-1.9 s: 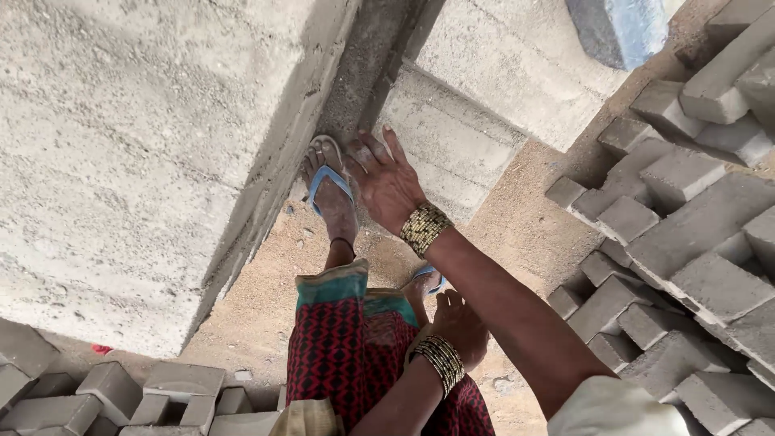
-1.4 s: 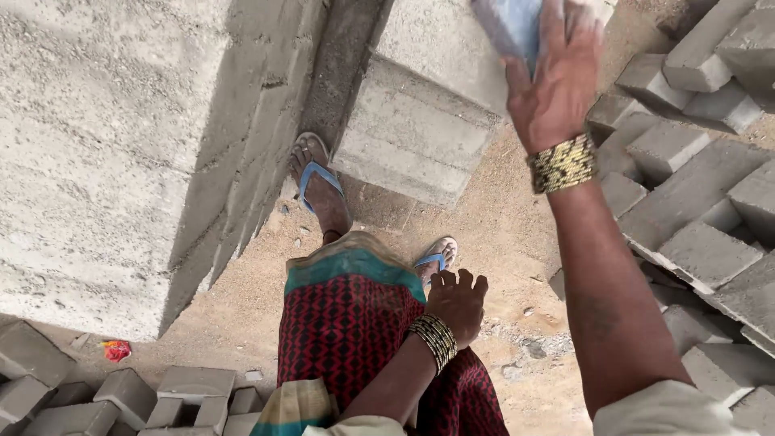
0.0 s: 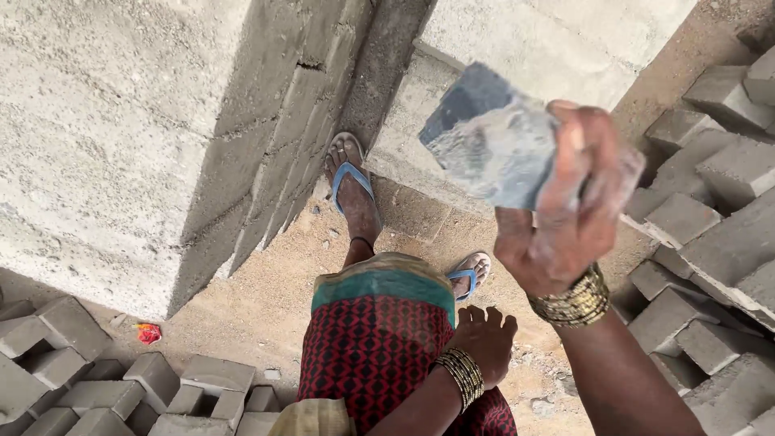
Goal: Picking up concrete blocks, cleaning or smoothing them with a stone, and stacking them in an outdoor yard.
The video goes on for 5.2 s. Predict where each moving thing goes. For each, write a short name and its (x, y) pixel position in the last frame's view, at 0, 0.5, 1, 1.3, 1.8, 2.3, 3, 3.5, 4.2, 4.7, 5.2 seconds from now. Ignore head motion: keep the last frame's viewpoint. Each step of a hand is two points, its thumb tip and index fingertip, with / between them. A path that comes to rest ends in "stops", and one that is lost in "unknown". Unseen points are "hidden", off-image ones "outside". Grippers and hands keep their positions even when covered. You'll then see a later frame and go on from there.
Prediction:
blue-grey rubbing stone: (503, 143) (475, 99) (473, 126) (538, 79) (613, 42) stops
grey concrete block: (430, 103) (430, 103) (430, 103) (430, 103) (430, 103) (451, 128) (493, 139) (503, 140) (492, 140) (629, 377) outside
left hand: (503, 351)/(505, 320) (498, 355)/(504, 320) (500, 358)/(502, 328) (498, 350)/(504, 318) (496, 348)/(500, 315) (500, 346)/(500, 319) (494, 345)/(496, 318) (482, 232)/(459, 199) (464, 92)/(413, 91) (505, 312)/(463, 281) outside
right hand: (497, 166)/(566, 125) (466, 132)/(506, 73) (480, 155)/(485, 105) (531, 119)/(587, 57) (369, 166)/(352, 135) (371, 167)/(369, 153) (401, 154)/(412, 111) (587, 201)/(571, 197) (559, 151)/(532, 146) (662, 398)/(655, 370) outside

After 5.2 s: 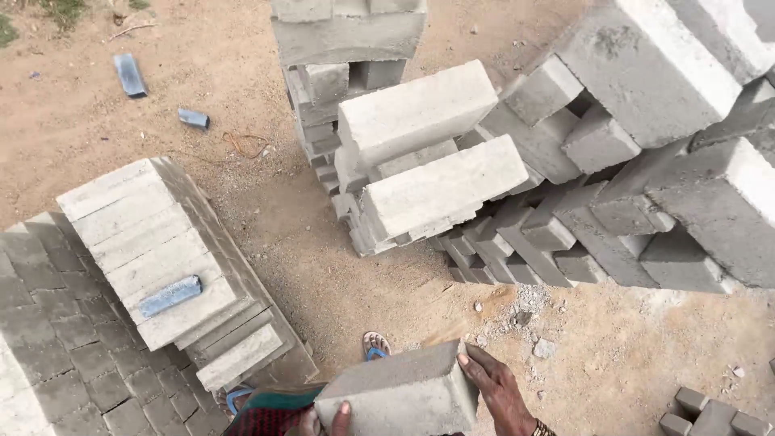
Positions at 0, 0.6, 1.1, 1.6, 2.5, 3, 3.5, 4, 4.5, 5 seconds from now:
grey concrete block: (397, 394) (647, 429) (585, 430) outside (506, 93) (495, 111) hidden hidden hidden hidden
left hand: (347, 401)/(326, 388) (484, 403)/(464, 366) outside/(490, 419) outside/(489, 426) (493, 164)/(502, 172) (440, 249)/(455, 253) outside (374, 408)/(368, 400) (291, 385)/(273, 368) (244, 357)/(238, 328)
right hand: (462, 362)/(458, 342) (625, 310)/(560, 284) (622, 346)/(562, 316) (562, 424)/(534, 341) (483, 77)/(539, 22) (515, 52)/outside (427, 365)/(403, 343) (420, 361)/(404, 342) (428, 396)/(409, 360) (411, 430)/(402, 383)

